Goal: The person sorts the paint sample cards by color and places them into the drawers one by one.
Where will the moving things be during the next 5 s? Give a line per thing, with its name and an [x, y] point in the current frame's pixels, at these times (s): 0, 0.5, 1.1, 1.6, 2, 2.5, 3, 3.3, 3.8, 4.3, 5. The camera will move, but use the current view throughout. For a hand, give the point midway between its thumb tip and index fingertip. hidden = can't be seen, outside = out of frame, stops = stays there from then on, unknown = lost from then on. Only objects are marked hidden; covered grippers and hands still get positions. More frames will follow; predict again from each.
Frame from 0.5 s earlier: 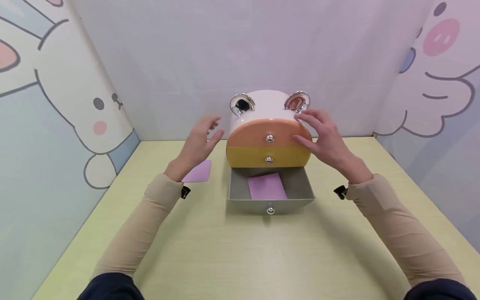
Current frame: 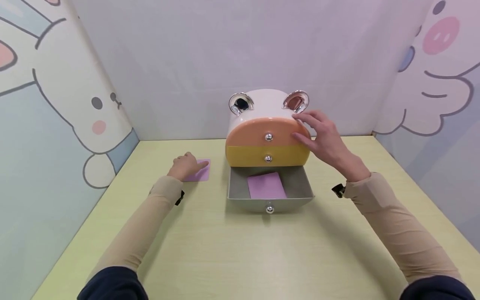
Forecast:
purple paint sample card: [198, 171] [199, 171] [200, 171] [202, 169] [211, 173] [220, 178] [237, 177] [245, 179] [260, 184] [265, 182] [265, 182]
left hand: [195, 161] [196, 162] [197, 163] [201, 166] [211, 170] [220, 176] [240, 181] [249, 185] [255, 188] [279, 224] [277, 212]

